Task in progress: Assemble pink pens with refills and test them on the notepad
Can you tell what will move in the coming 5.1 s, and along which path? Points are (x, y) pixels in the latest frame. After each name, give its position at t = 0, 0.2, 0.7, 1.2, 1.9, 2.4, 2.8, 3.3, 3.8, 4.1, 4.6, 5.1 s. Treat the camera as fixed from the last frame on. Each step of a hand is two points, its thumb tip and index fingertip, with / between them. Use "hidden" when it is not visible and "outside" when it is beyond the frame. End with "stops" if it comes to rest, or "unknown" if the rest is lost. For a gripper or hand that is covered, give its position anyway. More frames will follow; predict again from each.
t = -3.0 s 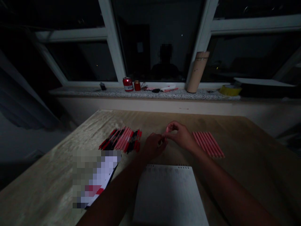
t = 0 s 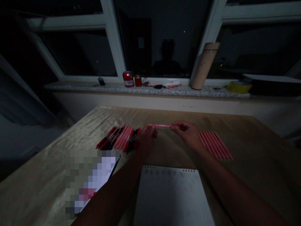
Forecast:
pink pen: (161, 127) (164, 128) (183, 140) (177, 148) (177, 148) (175, 145) (170, 137) stops
left hand: (153, 125)/(155, 129) (154, 126)/(154, 130) (170, 140)/(169, 146) (172, 145)/(171, 147) (171, 146)/(172, 147) (174, 147)/(171, 151) (172, 143)/(171, 146) (172, 145)/(170, 151) stops
right hand: (171, 128)/(172, 127) (176, 124)/(176, 124) (182, 123)/(179, 122) (173, 129)/(173, 131) (173, 129)/(172, 131) (175, 127)/(173, 126) (171, 129)/(168, 128) (172, 129)/(170, 132) (173, 128)/(173, 121) (173, 129)/(174, 120) (172, 130)/(171, 123) (172, 130)/(172, 124)

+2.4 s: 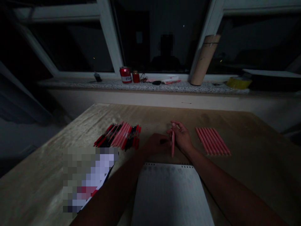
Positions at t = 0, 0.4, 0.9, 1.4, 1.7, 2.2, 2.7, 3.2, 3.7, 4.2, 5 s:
pink pen: (173, 141) (169, 134) (170, 133) (170, 133) (170, 133) (169, 134) (169, 135) (169, 134) (169, 135) (170, 135) (203, 155)
left hand: (172, 144)/(170, 147) (171, 139)/(169, 143) (171, 142)/(168, 148) (172, 142)/(168, 149) (171, 142)/(168, 150) (171, 142)/(167, 149) (172, 142)/(167, 149) (171, 142)/(168, 149) (171, 143)/(167, 149) (172, 142)/(167, 149) (185, 161)/(179, 160)
right hand: (173, 124)/(171, 123) (170, 126)/(166, 125) (170, 126)/(168, 128) (172, 125)/(172, 117) (172, 126)/(172, 117) (170, 127)/(170, 120) (170, 126)/(170, 120) (171, 126)/(170, 118) (171, 126)/(170, 120) (165, 131)/(168, 138) (187, 161)/(194, 161)

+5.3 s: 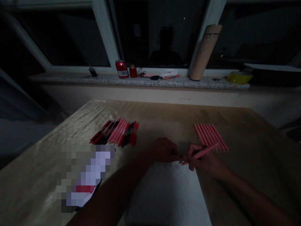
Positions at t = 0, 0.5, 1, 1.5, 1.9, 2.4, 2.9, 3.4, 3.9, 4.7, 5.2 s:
pink pen: (201, 153) (203, 155) (203, 155) (201, 157) (202, 156) (200, 157) (201, 154) (201, 157) (206, 148) (195, 140) (182, 140)
left hand: (180, 159)/(173, 158) (181, 163)/(172, 158) (181, 162)/(172, 158) (179, 159)/(172, 157) (180, 160)/(172, 158) (180, 160)/(172, 157) (181, 160)/(172, 157) (180, 160)/(172, 157) (185, 158)/(182, 157) (178, 142)/(176, 147) (165, 128)/(165, 137)
right hand: (184, 158)/(190, 162) (184, 159)/(193, 163) (184, 159)/(193, 163) (184, 162)/(194, 165) (185, 161)/(195, 164) (183, 161)/(193, 165) (185, 159)/(195, 163) (185, 163)/(195, 166) (185, 150)/(189, 151) (217, 132)/(199, 140) (192, 142)/(187, 141)

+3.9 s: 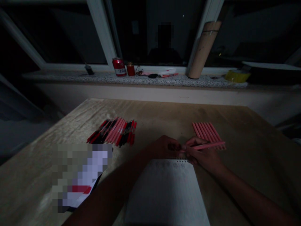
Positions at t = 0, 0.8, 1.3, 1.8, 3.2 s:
pink pen: (204, 146) (194, 139) (180, 139) (179, 140) (218, 134)
left hand: (184, 157)/(180, 156) (177, 141)/(174, 146) (163, 127)/(163, 136) (168, 129)/(170, 133) (176, 142)/(175, 131)
right hand: (183, 148)/(187, 150) (215, 130)/(197, 138) (191, 141)/(185, 140) (185, 148)/(181, 146) (223, 137)/(222, 140)

